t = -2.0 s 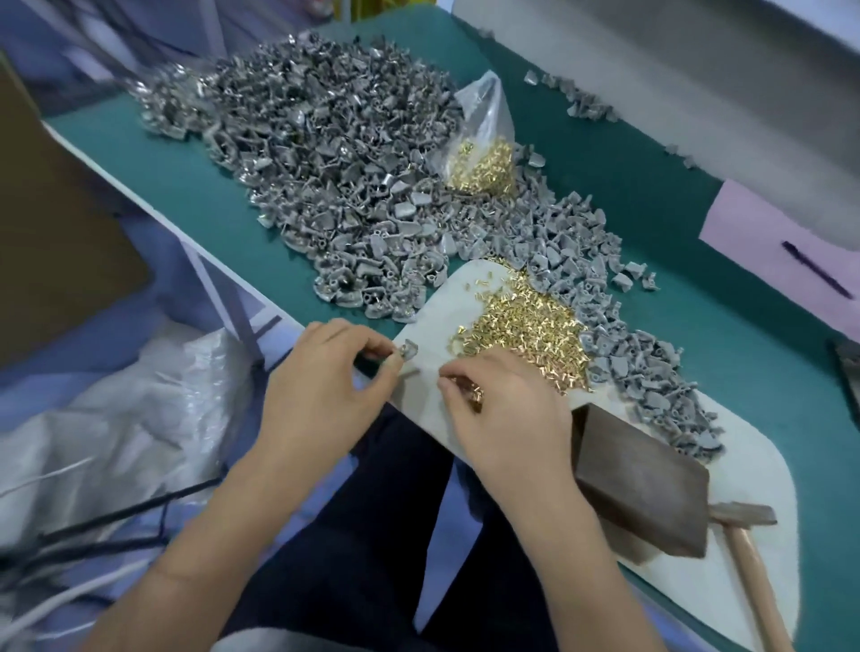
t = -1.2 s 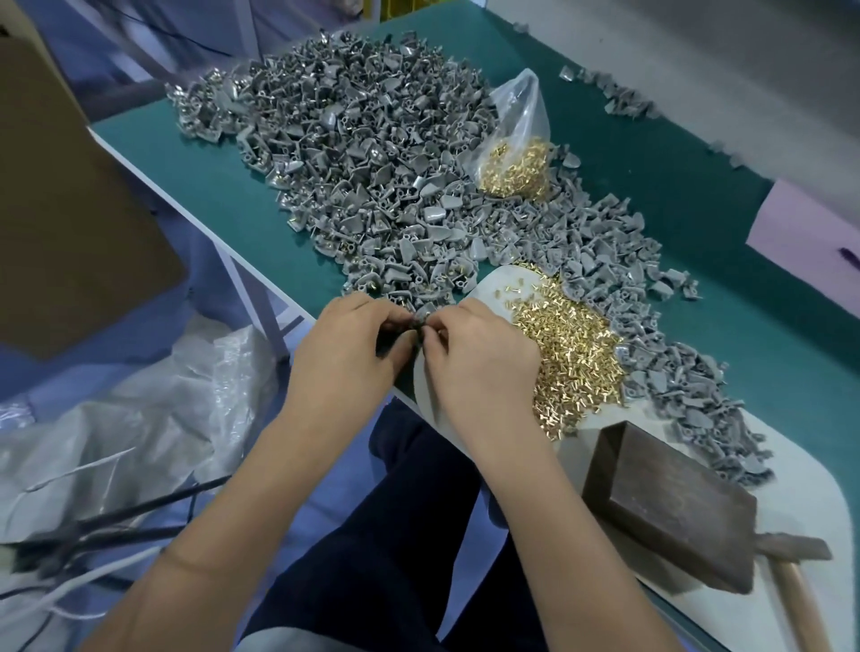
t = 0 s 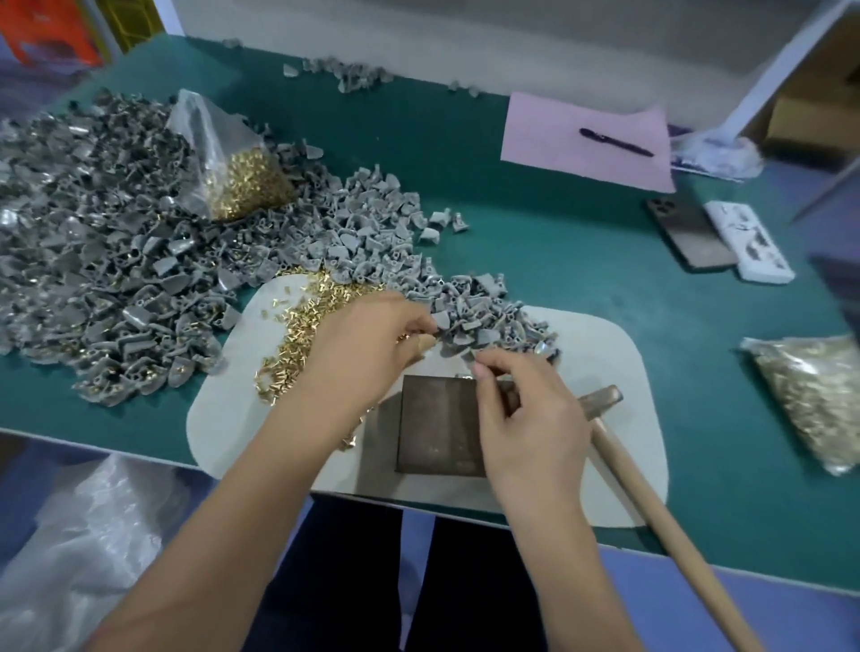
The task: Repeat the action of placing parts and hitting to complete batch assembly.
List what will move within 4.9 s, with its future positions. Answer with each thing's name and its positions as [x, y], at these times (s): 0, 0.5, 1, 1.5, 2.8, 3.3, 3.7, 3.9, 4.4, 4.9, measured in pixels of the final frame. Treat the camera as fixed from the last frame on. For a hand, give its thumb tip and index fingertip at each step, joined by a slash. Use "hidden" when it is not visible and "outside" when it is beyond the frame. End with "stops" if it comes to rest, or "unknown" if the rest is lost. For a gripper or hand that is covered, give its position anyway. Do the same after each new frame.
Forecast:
hammer with wooden handle: [648, 503] [648, 503] [648, 503] [648, 503] [648, 503] [648, 503] [648, 503] [648, 503] [648, 503] [674, 534]
small grey plastic part: hidden hidden hidden [521, 361] [473, 423] [455, 431] [450, 431] [448, 427] [451, 430] [469, 424]
left hand: [436, 336]/[434, 324] [490, 372]/[505, 359] [483, 369]/[514, 371] [522, 355]/[534, 345] [463, 424]/[468, 417] [450, 432]/[450, 418] [452, 434]/[447, 418] [449, 435]/[442, 422] [442, 431]/[447, 417] [463, 417]/[459, 410]
right hand: [486, 365]/[481, 356] [565, 358]/[552, 352] [564, 374]/[556, 375] [607, 377]/[597, 377] [579, 416]/[573, 415] [463, 422]/[465, 429] [459, 427]/[462, 433] [474, 438]/[474, 444] [465, 426]/[459, 432] [594, 462]/[621, 439]

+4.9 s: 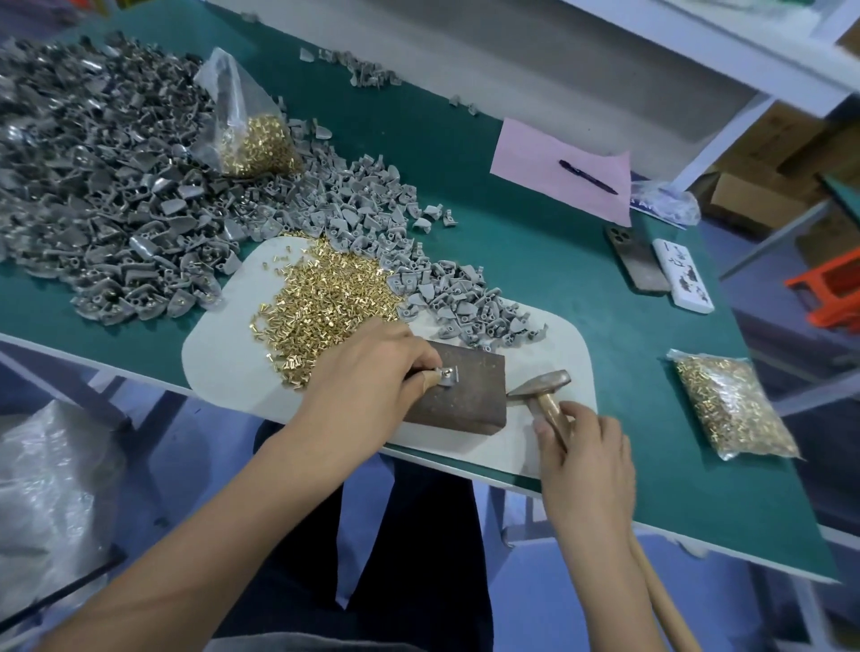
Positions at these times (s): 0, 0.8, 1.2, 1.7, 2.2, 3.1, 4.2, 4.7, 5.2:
hammer with wooden handle: [599, 487] [570, 429] [556, 443] [550, 442] [574, 426] [587, 460] stops
small grey plastic part: [447, 376] [449, 376] [442, 381] [441, 378] [449, 374] [385, 386] [178, 327] stops
left hand: [443, 370]/[440, 364] [446, 373]/[443, 357] [446, 374]/[443, 354] [445, 372]/[442, 353] [446, 370]/[442, 354] [378, 400]/[378, 392] [210, 384]/[213, 347] [334, 364]/[340, 349] [357, 340]/[346, 341]
right hand: [543, 430]/[565, 415] [527, 353]/[507, 357] [492, 374]/[490, 367] [501, 367]/[494, 365] [527, 354]/[508, 360] [397, 387]/[392, 383] [228, 296]/[225, 300] [442, 315]/[442, 314] [483, 328]/[480, 328]

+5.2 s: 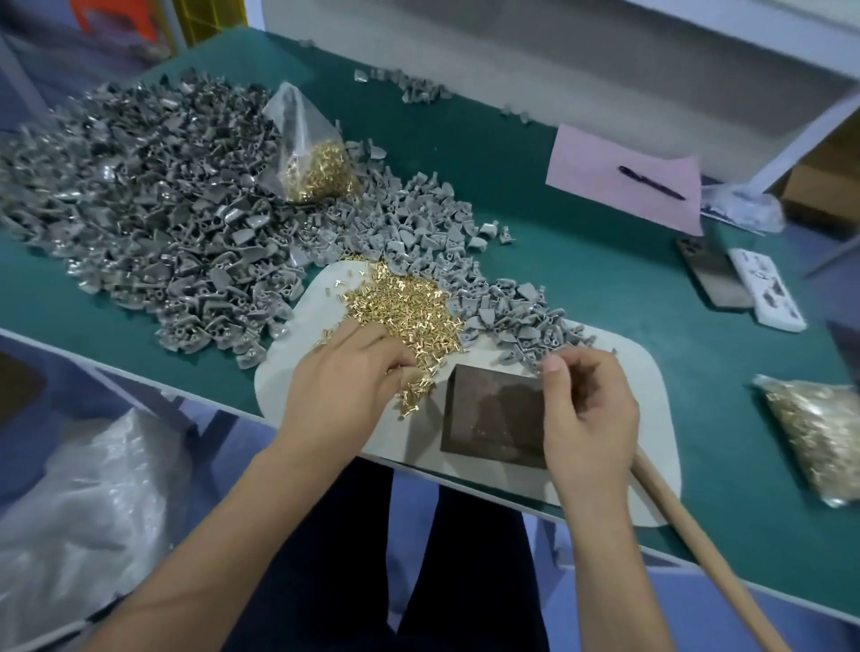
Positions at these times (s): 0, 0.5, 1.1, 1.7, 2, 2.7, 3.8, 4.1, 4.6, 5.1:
small grey plastic part: hidden hidden hidden [619, 367] [545, 408] [514, 430] [523, 421] [513, 418] [507, 415] [514, 421]
left hand: [421, 370]/[410, 370] [581, 407]/[588, 399] [620, 368]/[634, 365] [650, 374]/[641, 372] [543, 418]/[547, 409] [516, 409]/[526, 401] [516, 421]/[522, 410] stops
right hand: [554, 360]/[551, 361] [577, 423]/[588, 411] [651, 445]/[646, 446] [640, 444]/[633, 443] [626, 436]/[617, 436] [543, 411]/[542, 413] [537, 422]/[541, 423] [521, 417]/[526, 419] [525, 440]/[533, 430] [530, 417]/[525, 427]

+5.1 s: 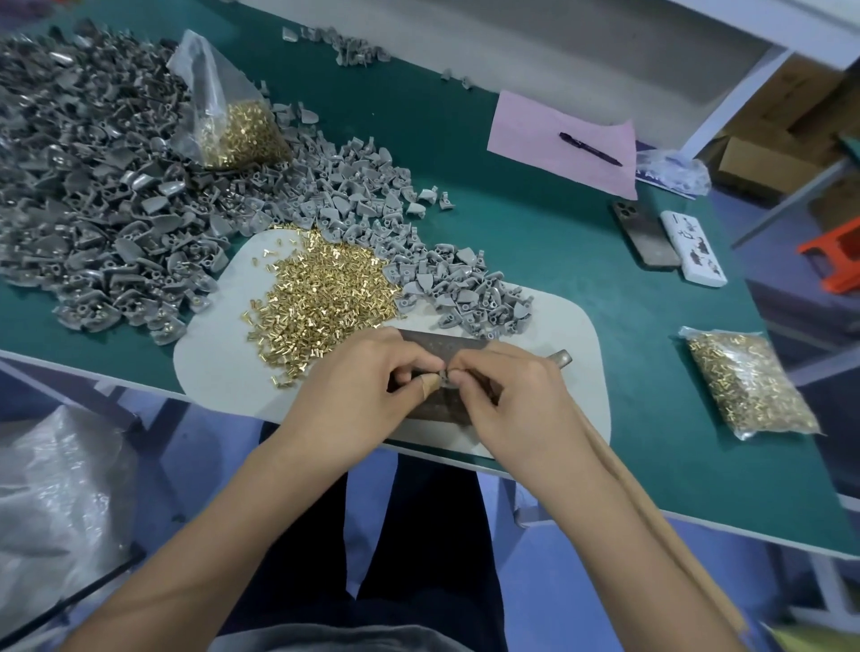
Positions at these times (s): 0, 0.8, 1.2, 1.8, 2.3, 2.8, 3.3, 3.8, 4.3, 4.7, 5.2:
hammer with wooden handle: [618, 470] [620, 430] [596, 439] [576, 458] [624, 464] [601, 447] stops
small grey plastic part: [446, 378] [455, 377] [455, 377] [450, 378] [447, 376] [333, 383] [211, 343] [197, 310] stops
small grey plastic part: hidden hidden hidden hidden hidden hidden hidden hidden hidden [426, 297] [458, 307]
left hand: [441, 376]/[447, 368] [448, 373]/[449, 363] [448, 375]/[450, 360] [447, 373]/[448, 358] [435, 378]/[436, 372] [319, 395]/[325, 377] [203, 353]/[200, 350] [189, 319]/[182, 306] [392, 305]/[387, 307] [432, 296]/[414, 282] [462, 309]/[448, 301]
right hand: [463, 374]/[457, 383] [580, 357]/[560, 365] [532, 371]/[527, 338] [514, 382]/[505, 350] [567, 401]/[550, 372] [342, 385]/[341, 381] [269, 336]/[267, 333] [244, 296]/[247, 295] [456, 309]/[445, 294] [474, 323]/[466, 306] [493, 314]/[486, 301]

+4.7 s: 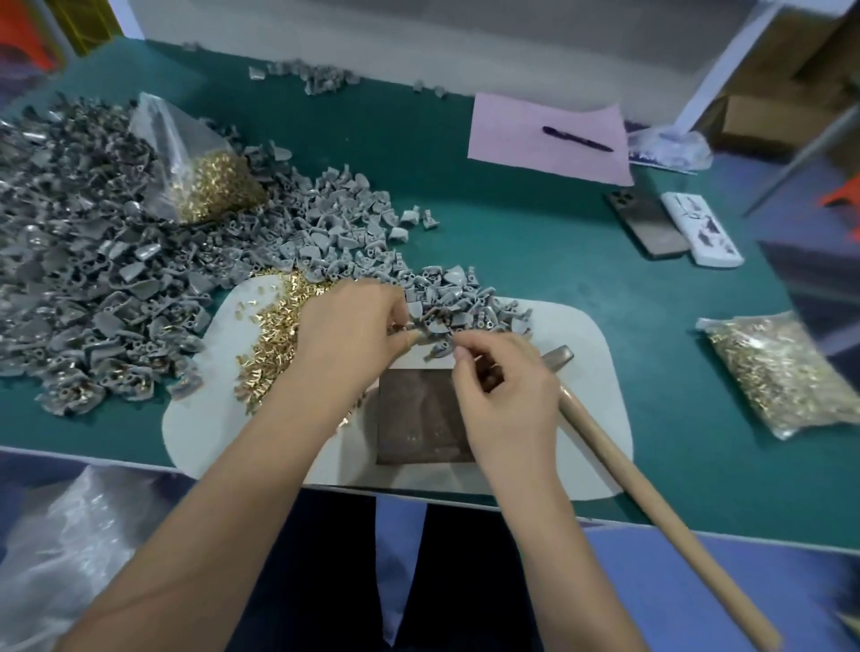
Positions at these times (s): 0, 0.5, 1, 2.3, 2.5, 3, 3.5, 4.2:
small grey plastic part: [417, 329] [445, 344] [436, 413] [431, 407] [432, 403] [429, 393] stops
left hand: [422, 328]/[402, 315] [450, 345]/[434, 339] [441, 390]/[426, 403] [430, 415]/[421, 417] [432, 411]/[424, 411] [432, 399]/[422, 401] [432, 396]/[424, 397] [429, 392]/[427, 385]
right hand: [468, 354]/[456, 338] [485, 344]/[476, 332] [497, 386]/[496, 382] [445, 401]/[437, 407] [439, 398]/[431, 402] [436, 390]/[422, 395] [435, 391]/[424, 395] [439, 392]/[428, 388]

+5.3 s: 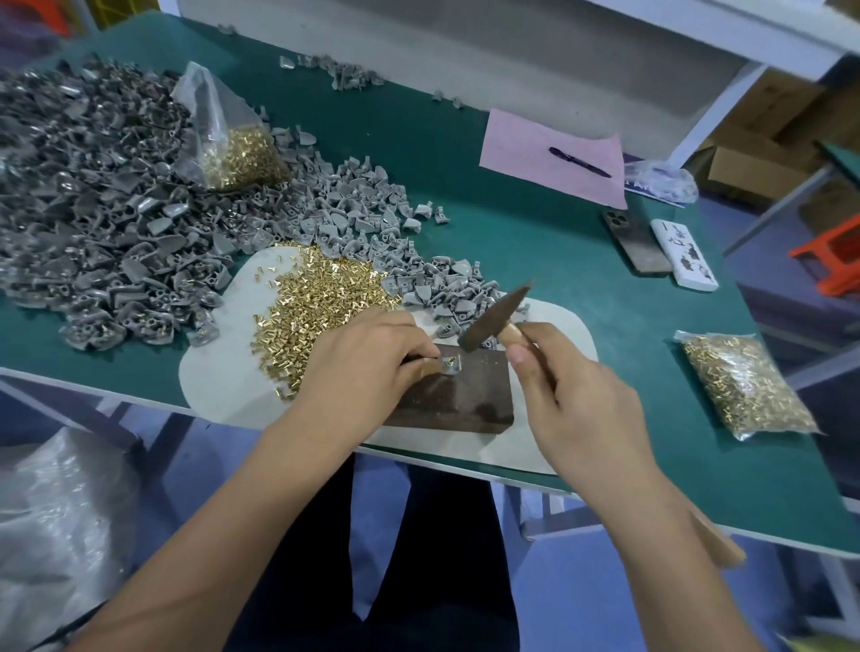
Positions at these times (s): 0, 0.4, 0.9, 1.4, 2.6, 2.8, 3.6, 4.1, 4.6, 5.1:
hammer with wooden handle: [591, 417] [567, 408] [576, 413] [631, 475] [581, 428] stops
small grey plastic part: [450, 364] [450, 364] [450, 365] [450, 364] [229, 353] [222, 338] hidden hidden hidden hidden
left hand: [445, 359]/[437, 353] [444, 358]/[438, 350] [444, 363]/[437, 355] [442, 360]/[438, 356] [215, 363]/[212, 361] [207, 345]/[206, 346] [219, 342]/[204, 336] [278, 334]/[269, 330] [395, 301]/[396, 296] [422, 295]/[415, 291]
right hand: [522, 347]/[517, 338] [524, 354]/[516, 333] [537, 355]/[532, 332] [588, 428]/[577, 368] [276, 339]/[270, 334] [272, 332]/[266, 327] [246, 318]/[255, 323] [328, 305]/[322, 304] [469, 305]/[463, 291] [469, 305]/[463, 295]

